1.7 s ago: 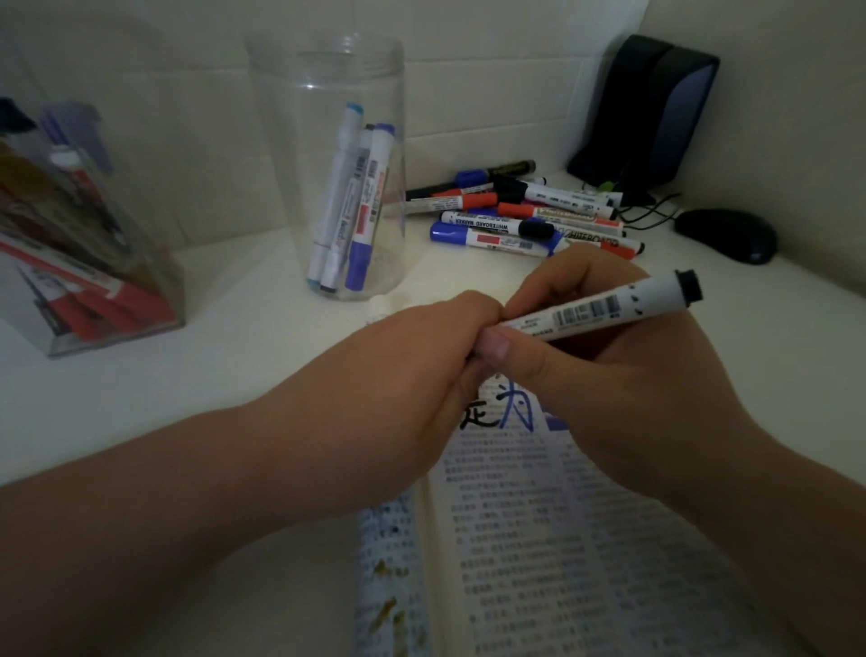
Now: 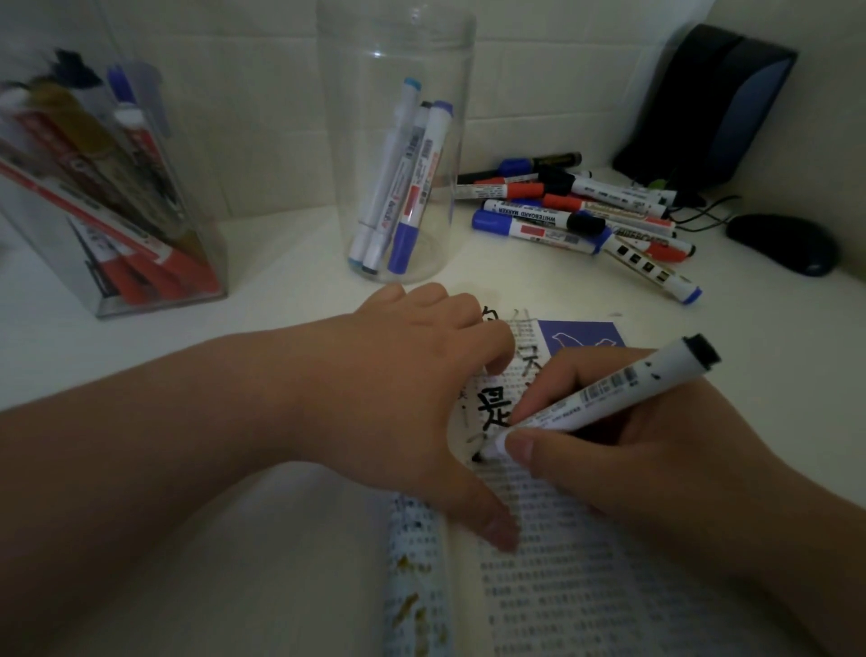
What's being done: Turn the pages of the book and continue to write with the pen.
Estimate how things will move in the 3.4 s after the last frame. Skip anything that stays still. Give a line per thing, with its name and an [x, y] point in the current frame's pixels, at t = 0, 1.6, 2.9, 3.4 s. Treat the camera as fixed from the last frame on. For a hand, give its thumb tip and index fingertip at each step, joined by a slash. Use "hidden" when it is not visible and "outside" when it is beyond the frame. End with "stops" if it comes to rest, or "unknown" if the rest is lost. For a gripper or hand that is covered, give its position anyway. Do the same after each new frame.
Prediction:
white whiteboard marker with black ends: [595, 400] [645, 331] [572, 329] outside
left hand: [522, 528]/[503, 373] [507, 353]/[573, 264] [509, 230]/[475, 280] [449, 188]/[427, 210]
right hand: [499, 443]/[509, 420] [600, 340]/[593, 323] [581, 347]/[577, 330] outside

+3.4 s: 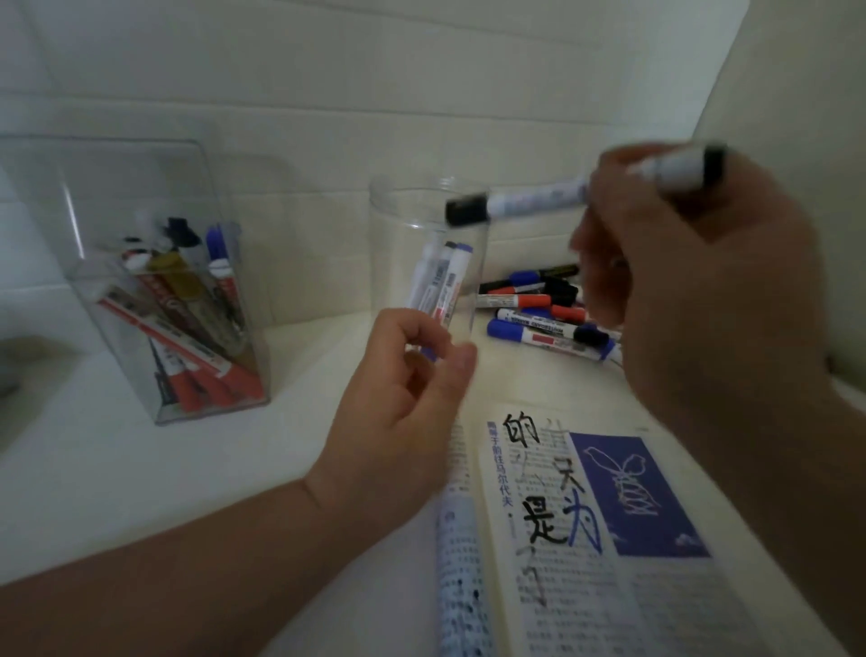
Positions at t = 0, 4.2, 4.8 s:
white whiteboard marker with black ends: [585, 190] [422, 306] [422, 306]
black marker with bold black label: [552, 326] [650, 512] [663, 489]
left hand: [478, 337]/[458, 349] [511, 568]/[475, 503] [527, 595]/[484, 495]
right hand: [600, 172]/[592, 168] [559, 545]/[566, 537] [567, 525]/[589, 534]

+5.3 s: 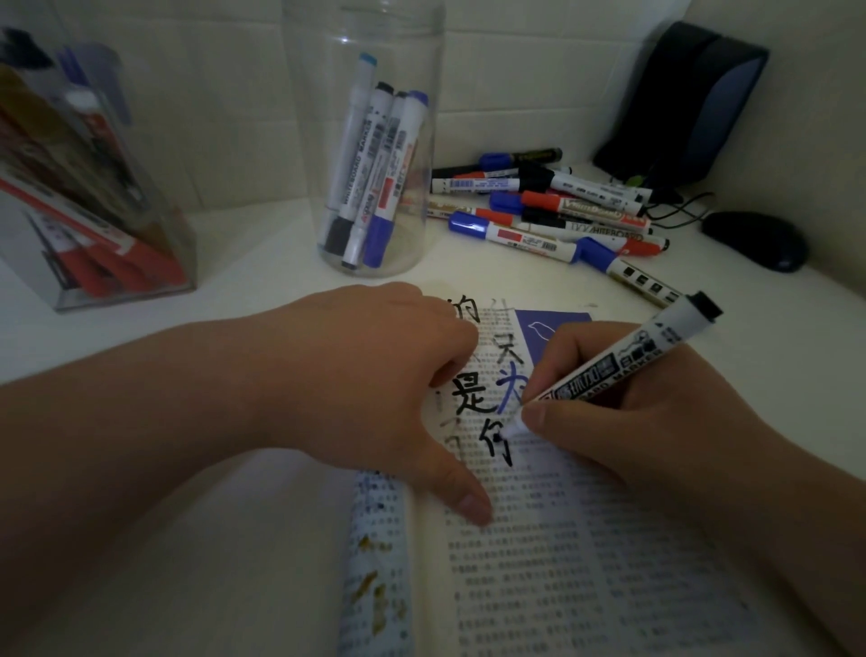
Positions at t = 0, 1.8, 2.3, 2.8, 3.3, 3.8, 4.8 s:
black marker with bold black label: [609, 368] [692, 311] [686, 307] [624, 322] [595, 328] [537, 347] outside
right hand: [504, 414]/[531, 417] [630, 345]/[615, 326] [616, 314]/[609, 315] [633, 324]/[584, 296] [629, 331]/[615, 308] [548, 354]/[522, 315] outside

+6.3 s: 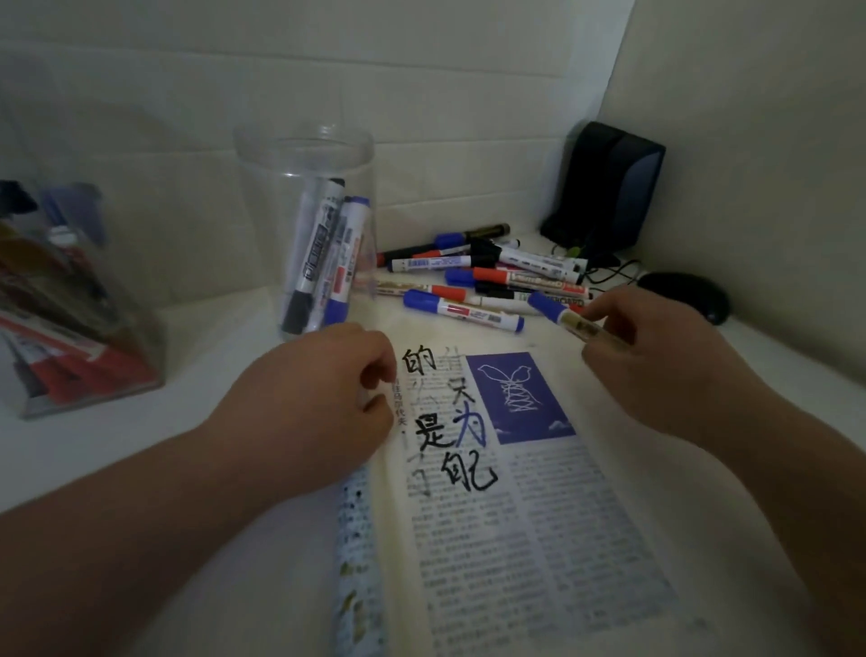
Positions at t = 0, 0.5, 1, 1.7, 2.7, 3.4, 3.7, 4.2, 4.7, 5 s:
blue marker with gold label: [582, 326] [514, 374] [512, 377] [636, 304] [578, 344] [582, 383] [558, 419] [527, 453] stops
blue marker cap: [547, 306] hidden hidden [411, 403] [415, 374] [437, 396] [432, 392] [434, 403] stops
right hand: [576, 336]/[569, 316] [482, 387]/[484, 371] [455, 387]/[430, 374] [618, 262]/[621, 300] [524, 386]/[520, 353] [532, 400]/[522, 390] [489, 460]/[486, 433] [456, 488]/[465, 464] [451, 491]/[460, 467] [450, 491]/[460, 479]

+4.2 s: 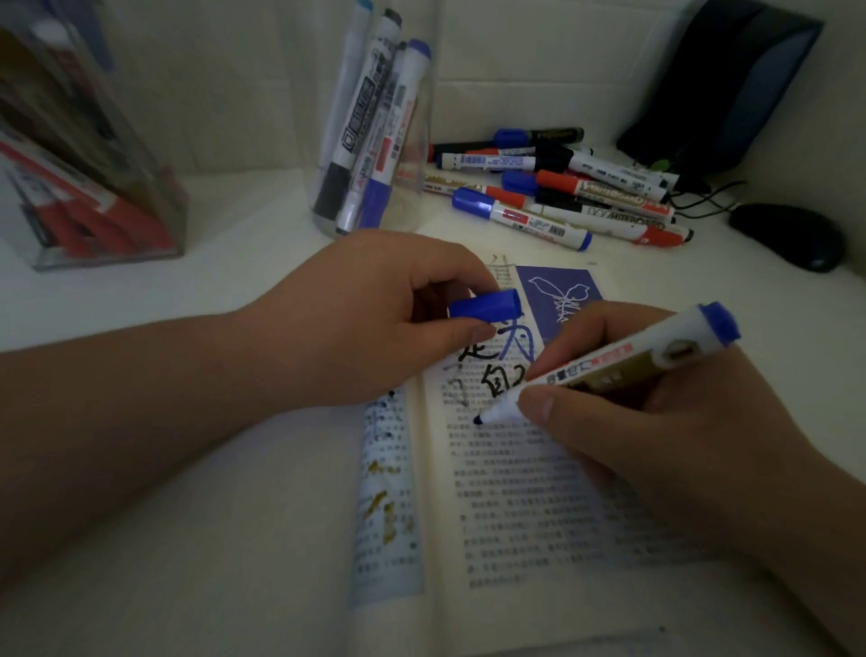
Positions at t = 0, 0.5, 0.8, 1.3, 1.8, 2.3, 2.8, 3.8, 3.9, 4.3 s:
blue marker with gold label: [609, 368] [602, 368] [611, 369] [600, 373] [603, 365] [602, 374] [591, 377] [601, 381] [598, 392] [612, 360]
right hand: [507, 400]/[523, 374] [502, 402]/[518, 376] [500, 403]/[517, 390] [523, 418]/[519, 390] [527, 402]/[513, 382] [537, 424]/[506, 380] [494, 412]/[502, 381] [498, 418]/[511, 412] [492, 425]/[506, 422] [509, 387]/[532, 385]

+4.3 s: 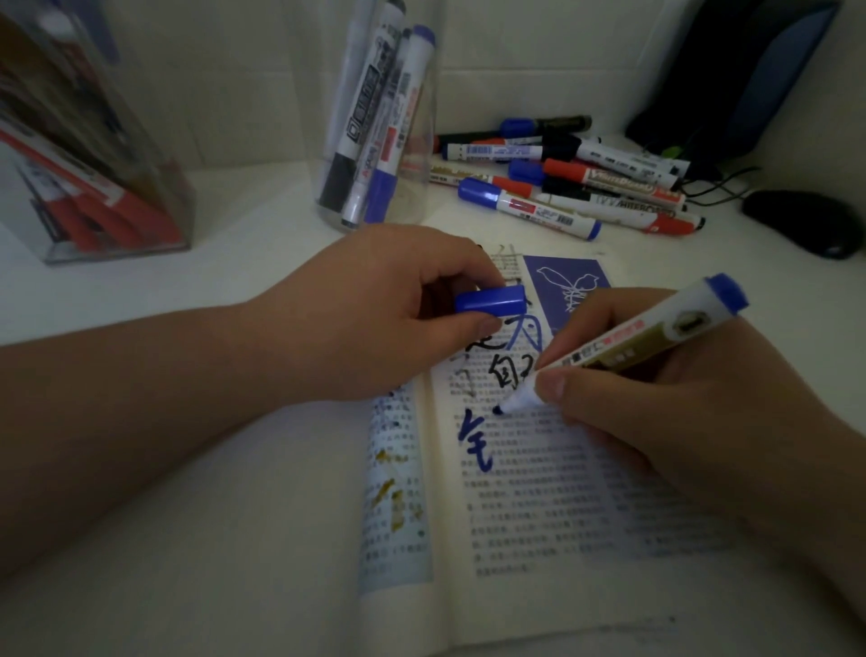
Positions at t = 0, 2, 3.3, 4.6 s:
blue marker with gold label: [622, 347] hidden [669, 358] [622, 302]
blue marker cap: [490, 302] hidden [492, 310] [498, 267]

